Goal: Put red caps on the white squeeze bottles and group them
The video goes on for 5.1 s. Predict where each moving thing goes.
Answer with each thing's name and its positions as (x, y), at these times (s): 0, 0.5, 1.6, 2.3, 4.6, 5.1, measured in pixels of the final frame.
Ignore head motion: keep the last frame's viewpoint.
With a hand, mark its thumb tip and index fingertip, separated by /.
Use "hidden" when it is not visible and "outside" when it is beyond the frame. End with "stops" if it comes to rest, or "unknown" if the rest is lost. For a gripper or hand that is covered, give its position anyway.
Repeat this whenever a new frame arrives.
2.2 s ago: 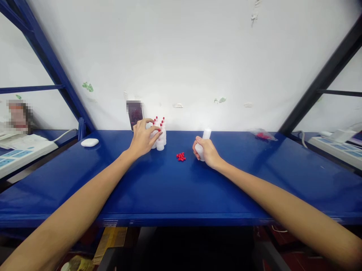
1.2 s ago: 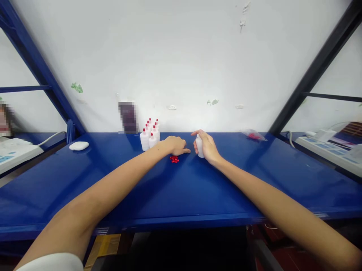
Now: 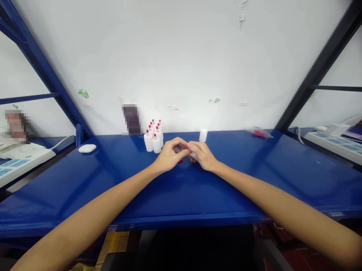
white squeeze bottle nozzle top: (192, 151) hidden (148, 129) (144, 161) hidden hidden
left hand: (193, 150)/(190, 150) (192, 153)/(193, 152) (153, 127)/(152, 125) (147, 160)/(149, 154) unknown
right hand: (187, 143)/(191, 157) (186, 146)/(193, 159) (186, 144)/(192, 156) (183, 150)/(192, 159) (183, 156)/(177, 151) (183, 154)/(180, 153)

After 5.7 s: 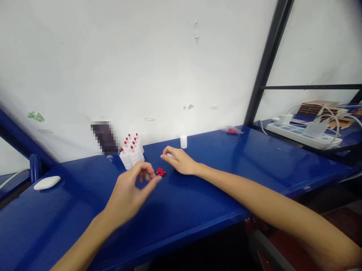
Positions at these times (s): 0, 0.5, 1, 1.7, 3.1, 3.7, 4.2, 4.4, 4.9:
white squeeze bottle nozzle top: hidden hidden (169, 160) hidden (129, 175) (127, 177) stops
small red cap: hidden hidden (165, 157) hidden hidden (125, 172) stops
small red cap: (152, 172) (152, 172) (152, 172) (152, 172) (152, 172) (158, 162) (164, 155) (169, 154) (169, 157)
left hand: (156, 187)/(157, 178) (165, 158)/(165, 155) (164, 162)/(166, 160) (170, 162)/(169, 164) (129, 170)/(124, 171) (154, 174)/(157, 172) (166, 157)/(165, 156) (170, 153)/(168, 152) (172, 159)/(170, 155)
right hand: (161, 157)/(164, 158) (162, 151)/(168, 162) (165, 148)/(169, 165) (164, 159)/(172, 170) (169, 157)/(168, 164) (169, 150)/(173, 165) (167, 148)/(172, 159) (170, 145)/(172, 162) (167, 151)/(172, 169)

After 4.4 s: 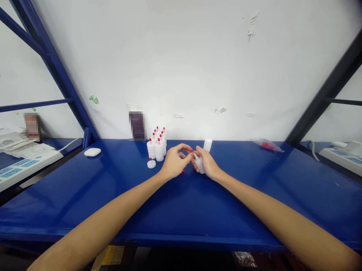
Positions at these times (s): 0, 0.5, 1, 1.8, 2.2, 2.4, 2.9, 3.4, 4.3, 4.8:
white squeeze bottle nozzle top: (197, 160) (197, 162) (177, 161) (151, 160) stops
small red cap: (192, 154) (192, 156) (189, 156) (166, 156) (157, 155) (151, 155) stops
left hand: (194, 153)/(192, 151) (195, 159)/(193, 155) (197, 161)/(195, 158) (152, 154)/(150, 155) (159, 157)/(160, 158) (177, 173)/(181, 172) (177, 173)/(181, 173) (173, 171)/(181, 169) (184, 168)/(185, 167) (185, 174)/(188, 172)
right hand: (195, 145)/(193, 162) (191, 150)/(193, 169) (189, 155)/(191, 165) (196, 155)/(191, 160) (191, 156)/(188, 164) (193, 157)/(191, 166) (188, 161)/(189, 170) (189, 158)/(192, 169) (181, 166)/(188, 177) (183, 171)/(183, 172)

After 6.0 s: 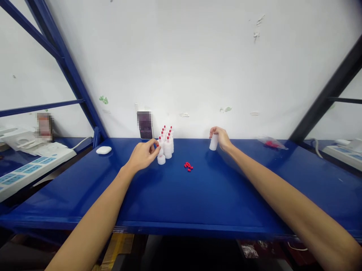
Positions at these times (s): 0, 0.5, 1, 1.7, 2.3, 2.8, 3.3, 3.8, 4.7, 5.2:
stack of white squeeze bottle tops: (214, 142) (214, 143) (210, 149) (200, 157) (203, 159) (205, 158) (206, 162) stops
white squeeze bottle nozzle top: hidden hidden hidden hidden hidden (206, 155) (206, 156) (206, 156) (204, 158) (175, 139)
small red cap: hidden hidden hidden hidden (190, 164) (209, 147) (205, 147) (205, 148) (182, 139) (170, 133)
left hand: (159, 148)/(158, 148) (163, 152)/(159, 151) (160, 157)/(149, 159) (184, 168)/(188, 168) (187, 166)/(191, 166) (207, 148)/(210, 148) (208, 150)/(207, 150) (210, 152)/(207, 150) (207, 153)/(206, 153) (174, 137)/(175, 139)
right hand: (214, 133)/(211, 134) (214, 134)/(211, 138) (208, 140)/(206, 139) (196, 150)/(194, 149) (194, 148)/(196, 154) (193, 159)/(200, 160) (205, 143)/(198, 159) (205, 145)/(200, 160) (200, 146)/(200, 162) (197, 149)/(200, 166)

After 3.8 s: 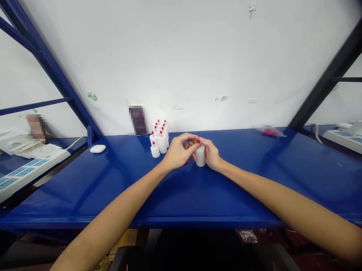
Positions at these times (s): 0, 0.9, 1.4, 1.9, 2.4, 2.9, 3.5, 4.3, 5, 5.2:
white squeeze bottle nozzle top: (200, 149) (199, 151) (166, 132) (154, 140) (155, 145) stops
small red cap: (199, 141) (174, 132) (161, 127) (152, 134) (153, 137) stops
small red cap: hidden hidden hidden hidden hidden hidden (184, 161) (193, 142) (189, 148) (176, 142)
left hand: (203, 144)/(201, 143) (201, 145)/(200, 146) (166, 131)/(167, 133) (153, 136)/(154, 134) (155, 139)/(152, 136) (177, 156)/(176, 158) (183, 165)/(185, 164) (194, 143)/(193, 142) (195, 151)/(197, 150) (193, 149)/(193, 147)
right hand: (199, 137)/(194, 153) (194, 139)/(195, 155) (191, 142)/(195, 159) (191, 143)/(195, 157) (190, 144)/(195, 158) (192, 143)/(192, 153) (190, 142)/(190, 155) (193, 139)/(193, 155) (190, 145)/(195, 157) (190, 145)/(195, 159)

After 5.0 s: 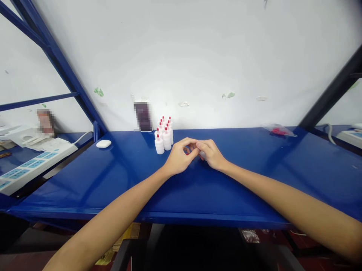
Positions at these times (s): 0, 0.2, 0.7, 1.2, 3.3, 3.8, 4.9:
white squeeze bottle nozzle top: (200, 151) (199, 150) (156, 129) (158, 137) stops
small red cap: (195, 145) (181, 139) (150, 123) (156, 129) (156, 133) stops
left hand: (200, 148)/(202, 147) (198, 146)/(199, 144) (154, 124)/(152, 126) (158, 131)/(156, 132) unknown
right hand: (195, 142)/(200, 155) (195, 142)/(200, 157) (192, 144)/(198, 156) (192, 145)/(198, 157) (194, 139)/(197, 150) (194, 140)/(196, 152) (188, 149)/(196, 157)

